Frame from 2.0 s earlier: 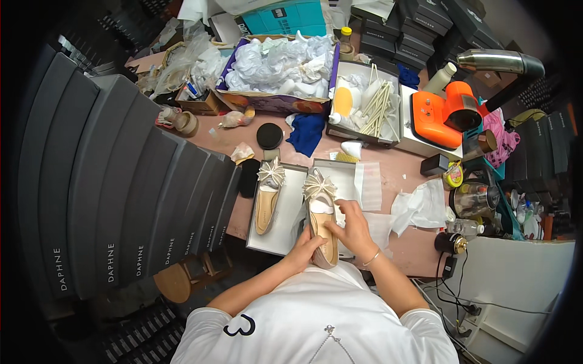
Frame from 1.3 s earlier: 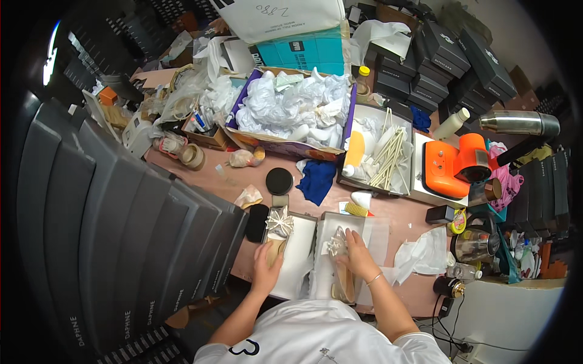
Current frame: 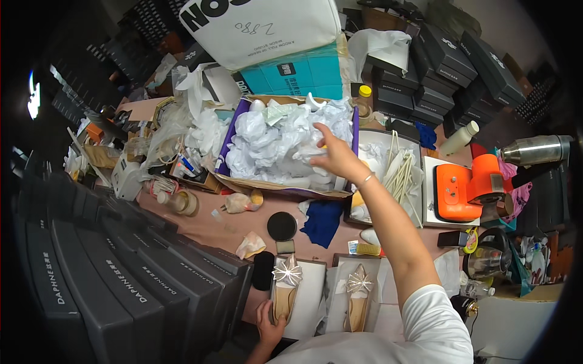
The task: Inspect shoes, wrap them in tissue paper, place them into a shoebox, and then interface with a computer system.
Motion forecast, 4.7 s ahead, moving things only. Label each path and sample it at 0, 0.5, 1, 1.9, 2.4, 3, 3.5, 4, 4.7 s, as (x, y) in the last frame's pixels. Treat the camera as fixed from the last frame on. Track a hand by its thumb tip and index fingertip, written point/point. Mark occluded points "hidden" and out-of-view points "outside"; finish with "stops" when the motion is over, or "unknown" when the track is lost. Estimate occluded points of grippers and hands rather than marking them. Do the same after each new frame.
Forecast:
crumpled white tissue paper: (308, 157) (328, 264) (291, 336) (310, 337) (331, 359) (323, 352) (325, 350) (331, 349) (319, 339)
white translucent shoe bag: (447, 271) (447, 271) (447, 271) (447, 271) (447, 271) (447, 271) (447, 271) (447, 271) (430, 262)
left hand: (283, 315)/(271, 301) (310, 260)/(314, 254) (286, 326)/(289, 322) (286, 328)/(290, 320) (322, 348)/(331, 341) (306, 344)/(318, 335) (314, 345)/(322, 335) (319, 352)/(324, 338) (320, 342)/(314, 333)
right hand: (314, 160)/(313, 128) (359, 255)/(354, 259) (322, 346)/(317, 322) (341, 325)/(334, 326) (352, 354)/(347, 334) (337, 349)/(326, 342) (334, 353)/(328, 343) (336, 347)/(333, 339) (428, 274)/(431, 268)

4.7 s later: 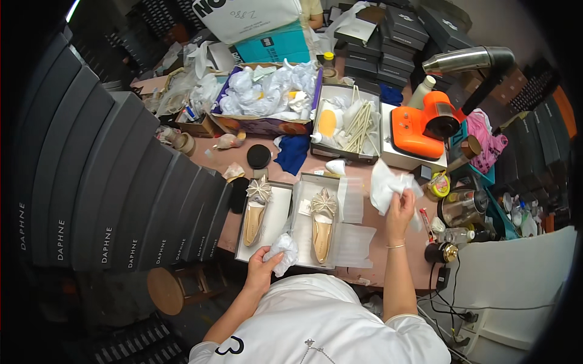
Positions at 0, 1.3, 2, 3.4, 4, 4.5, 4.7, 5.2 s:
champagne flat shoe with bow: (322, 225) (328, 232) (327, 236) (330, 216) (321, 236) (316, 209) stops
champagne flat shoe with bow: (255, 211) (255, 211) (255, 211) (252, 199) (279, 234) (265, 256) (259, 253) (252, 249)
crumpled white tissue paper: (282, 253) (327, 224) (325, 217) hidden hidden hidden hidden hidden
white translucent shoe bag: (394, 189) (270, 147) stops
left hand: (282, 255)/(278, 247) (323, 241)/(322, 236) (318, 254)/(321, 243) (251, 226)/(252, 206) (269, 250)/(289, 237) (261, 227)/(285, 230) (252, 226)/(276, 225) (240, 227)/(262, 226)
right hand: (391, 199)/(394, 193) (331, 227)/(333, 214) (322, 223)/(338, 201) (320, 243)/(329, 220) (327, 260)/(310, 243) (279, 222)/(282, 204) (283, 162)/(284, 152) (239, 172)/(244, 168)

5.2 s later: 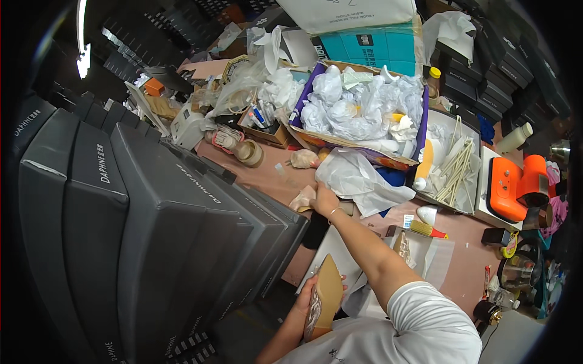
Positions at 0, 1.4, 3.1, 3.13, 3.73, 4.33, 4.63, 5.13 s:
champagne flat shoe with bow: (323, 298) (316, 290) (313, 303) (312, 303) (304, 293) (344, 320) (349, 327) (342, 322)
small white and yellow wiping cloth: (303, 198) (256, 167) (303, 138) (314, 134) (332, 231) (346, 330) (357, 315) (373, 290)
small pump bottle of cleaning liquid: (246, 151) (246, 151) (294, 160) (295, 156) (298, 161) (301, 165) stops
left hand: (314, 275)/(335, 269) (315, 274)/(330, 278) (312, 278)/(333, 276) (312, 278)/(333, 276) (295, 261)/(318, 254) (344, 286)/(366, 286) (350, 291)/(372, 292) (348, 282)/(369, 295)
right hand: (313, 197)/(318, 192) (258, 162)/(258, 161) (313, 146)/(302, 123) (322, 142)/(317, 117) (304, 159)/(296, 139) (355, 319)/(355, 317) (356, 327)/(357, 326) (356, 318)/(358, 314)

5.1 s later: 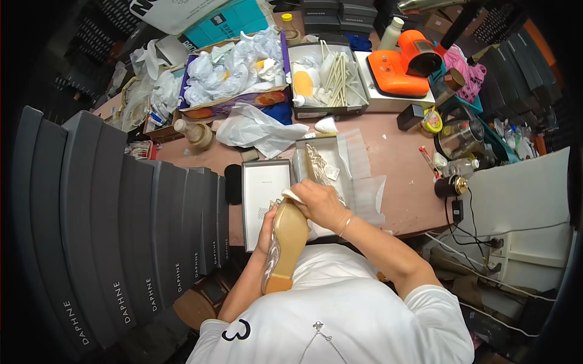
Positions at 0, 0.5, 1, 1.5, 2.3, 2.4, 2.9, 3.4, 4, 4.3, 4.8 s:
champagne flat shoe with bow: (322, 173) (322, 173) (322, 173) (322, 173) (322, 173) (325, 182) (284, 205) (275, 247) (277, 246) (281, 249) (254, 236)
champagne flat shoe with bow: (285, 242) (281, 250) (280, 245) (282, 244) (275, 246) (263, 232) (263, 199) stops
small white and yellow wiping cloth: (291, 196) (281, 208) (273, 226) (280, 251) (286, 204) (321, 173) (319, 216) (280, 221) (278, 228) (283, 208) (222, 125)
left hand: (271, 205)/(299, 209) (265, 210)/(291, 207) (266, 210)/(290, 209) (271, 211)/(298, 211) (263, 207)/(289, 207) (249, 195)/(272, 193) (251, 178)/(292, 167) (263, 218)/(286, 208) (262, 218)/(289, 212) (259, 221)/(288, 214) (244, 218)/(268, 206)
right hand: (299, 234)/(295, 228) (288, 232)/(288, 227) (279, 238)/(277, 231) (292, 248)/(293, 244) (298, 203)/(299, 195) (316, 181)/(318, 176) (315, 209)/(307, 211) (288, 234)/(285, 230) (288, 232)/(287, 224) (291, 229)/(292, 221) (219, 131)/(218, 130)

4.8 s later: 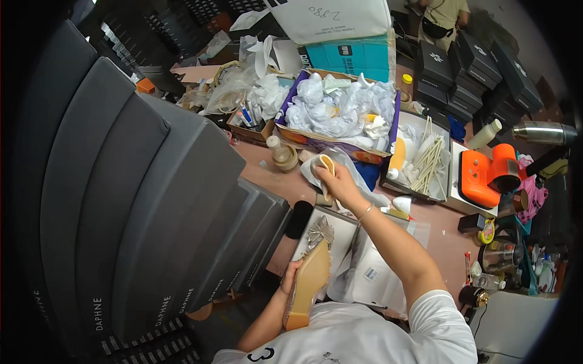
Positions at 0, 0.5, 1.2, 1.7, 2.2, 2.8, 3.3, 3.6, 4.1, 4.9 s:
champagne flat shoe with bow: (308, 284) (310, 276) (305, 280) (320, 297) (323, 328) (328, 327) (318, 314) (312, 307) (341, 262) (397, 255)
white translucent shoe bag: (346, 175) (346, 175) (346, 175) (346, 175) (346, 175) (346, 175) (346, 175) (346, 175) (346, 175) (346, 205)
small white and yellow wiping cloth: (322, 167) (273, 153) (286, 149) (343, 250) (336, 262) (348, 269) (326, 298) (318, 291) (354, 168) (354, 168)
left hand: (301, 259)/(326, 257) (299, 257)/(323, 256) (293, 260)/(318, 259) (314, 265)/(329, 265) (308, 295)/(326, 295) (326, 289)/(348, 283) (319, 282)/(342, 286) (309, 274)/(332, 273) (314, 229)/(326, 220) (323, 196)/(325, 199)
right hand: (318, 171)/(317, 169) (279, 156)/(271, 141) (289, 156)/(281, 136) (334, 268)/(329, 260) (321, 294)/(319, 286) (345, 301)/(338, 296) (335, 316)/(335, 312) (327, 292)/(329, 284) (355, 280)/(341, 269) (409, 276)/(393, 260)

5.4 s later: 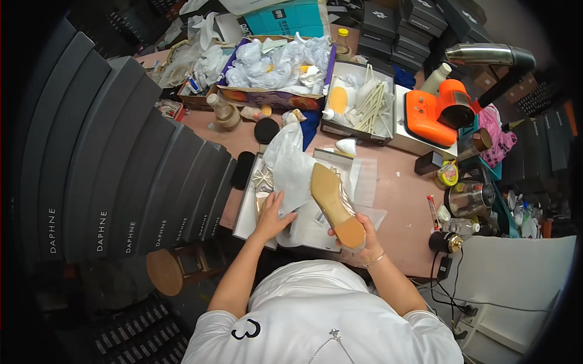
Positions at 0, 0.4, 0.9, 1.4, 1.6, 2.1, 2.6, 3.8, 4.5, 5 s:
champagne flat shoe with bow: (336, 206) (333, 220) (283, 239) (327, 272) (332, 278) (315, 266) (324, 247) (294, 235) (358, 234) (390, 229)
white translucent shoe bag: (290, 168) (290, 162) (281, 170) (318, 190) (318, 195) (317, 202) (319, 197) (311, 198) (363, 230) (391, 224)
left hand: (291, 214)/(279, 191) (285, 204)/(282, 191) (242, 197)/(244, 188) (300, 223)/(295, 225) (295, 209)/(294, 214) (284, 209)/(288, 200) (311, 219)/(317, 213) (275, 214)/(304, 210) (336, 277)/(354, 267) (290, 221)/(286, 202)
right hand: (358, 213)/(334, 214) (356, 235)/(328, 228) (297, 264)/(290, 240) (345, 300)/(332, 275) (349, 306)/(339, 279) (324, 286)/(317, 263) (345, 259)/(323, 248) (292, 291)/(304, 251) (360, 252)/(359, 240) (370, 245)/(372, 241)

